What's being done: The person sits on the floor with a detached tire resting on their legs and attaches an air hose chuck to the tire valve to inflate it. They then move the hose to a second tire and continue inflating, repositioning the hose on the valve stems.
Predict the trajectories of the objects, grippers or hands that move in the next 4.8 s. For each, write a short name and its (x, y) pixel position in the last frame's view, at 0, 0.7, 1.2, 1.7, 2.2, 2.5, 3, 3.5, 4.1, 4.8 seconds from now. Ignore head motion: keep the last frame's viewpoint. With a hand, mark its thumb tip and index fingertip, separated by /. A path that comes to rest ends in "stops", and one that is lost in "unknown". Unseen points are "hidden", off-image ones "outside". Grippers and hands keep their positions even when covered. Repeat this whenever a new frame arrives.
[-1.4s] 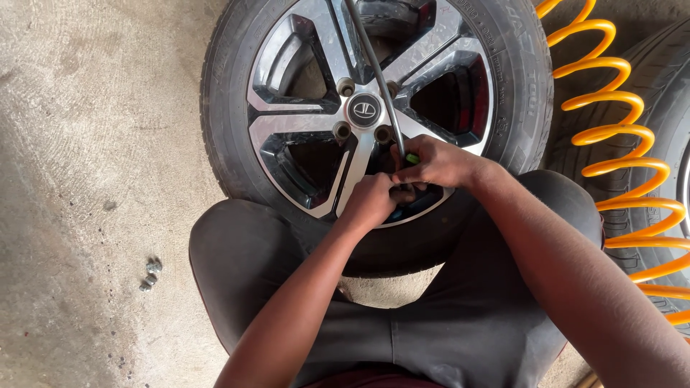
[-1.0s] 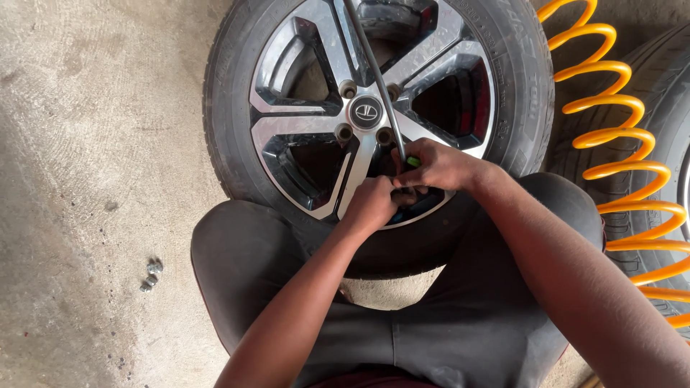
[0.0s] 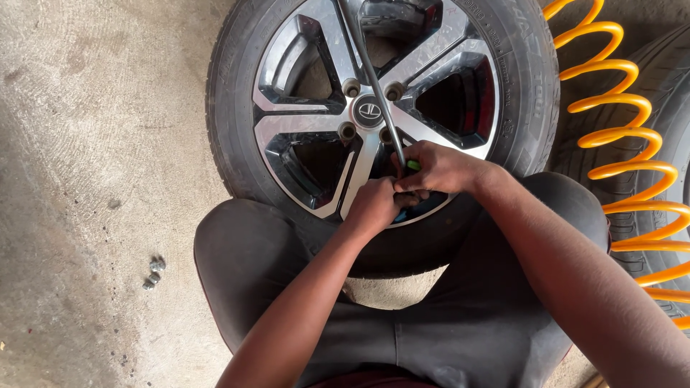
black air hose with chuck: (376, 86) (380, 87) (378, 89) (381, 90) (380, 90) (371, 83) (374, 85) (388, 92) (398, 101) (400, 104)
left hand: (417, 200)/(402, 196) (419, 199)/(399, 198) (417, 199)/(408, 196) (419, 199)/(406, 196) (417, 198)/(406, 194) (417, 196)/(410, 192) (412, 189)/(404, 181) (410, 190)/(403, 185) (422, 196)/(404, 190) (410, 189)/(400, 191)
right hand: (395, 190)/(407, 188) (398, 188)/(408, 185) (396, 187)/(406, 184) (396, 186)/(407, 182) (395, 187)/(409, 183) (395, 186)/(407, 184) (397, 179)/(401, 176) (399, 160)/(394, 158) stops

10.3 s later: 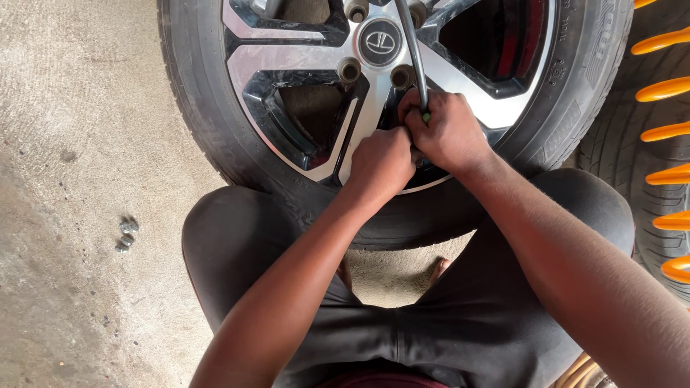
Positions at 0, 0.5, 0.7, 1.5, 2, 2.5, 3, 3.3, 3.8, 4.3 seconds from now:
black air hose with chuck: (415, 52) (414, 54) (412, 54) outside outside (343, 12) outside outside outside outside
green-handled valve core tool: (426, 117) (424, 117) (424, 118) (405, 126) (448, 103) outside outside outside outside outside
left hand: (419, 154)/(401, 152) (418, 156)/(399, 153) (418, 155)/(399, 154) (400, 158)/(380, 162) (416, 162)/(411, 157) (408, 166)/(412, 167) (432, 159)/(433, 161) (420, 158)/(421, 163) stops
right hand: (410, 114)/(403, 114) (409, 114)/(401, 116) (409, 116)/(401, 117) (394, 120)/(399, 120) (420, 116)/(430, 98) outside outside outside outside outside

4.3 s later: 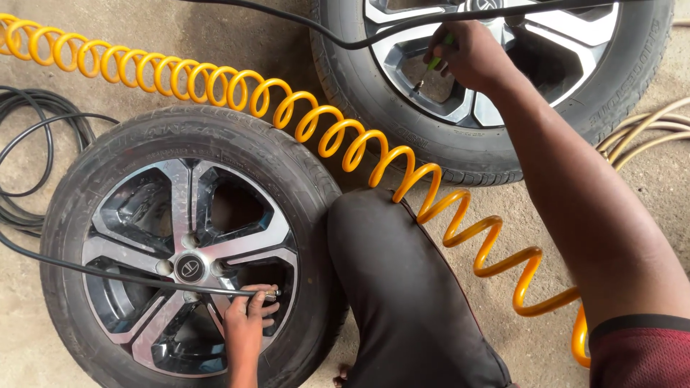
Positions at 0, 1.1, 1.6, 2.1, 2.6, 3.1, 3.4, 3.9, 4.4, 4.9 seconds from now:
green-handled valve core tool: (438, 58) (437, 57) (439, 58) (434, 68) (435, 65) (434, 70) (433, 69) (432, 75) stops
right hand: (434, 48)/(430, 52) (434, 57)/(425, 51) (434, 68)/(446, 57) (436, 60)/(448, 58) (430, 63)/(439, 58) (435, 71)/(444, 58) (444, 76)/(446, 62) (430, 68)/(449, 68) (428, 68)/(449, 64) (423, 68)/(458, 73)

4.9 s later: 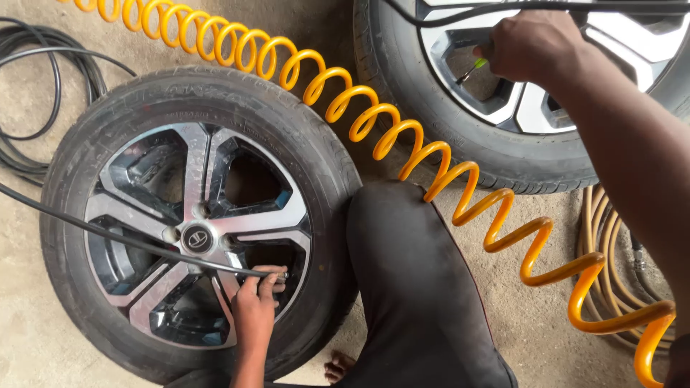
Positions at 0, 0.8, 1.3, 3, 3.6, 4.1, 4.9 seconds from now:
black air hose with chuck: (129, 241) (120, 251) (119, 251) (157, 243) (136, 223) (123, 222) (163, 214)
green-handled valve core tool: (481, 63) (481, 63) (481, 63) (415, 88) (223, 225) (220, 215) (220, 215)
left hand: (273, 274)/(281, 271) (269, 279)/(278, 274) (271, 279)/(278, 274) (281, 279)/(282, 276) (276, 278)/(277, 274) (284, 267)/(284, 272) (280, 267)/(274, 256)
right hand: (477, 55)/(512, 66) (471, 49)/(500, 59) (473, 50)/(504, 58) (406, 100)/(409, 85) (174, 259)/(171, 242) (189, 264)/(216, 272) (190, 261)/(218, 268)

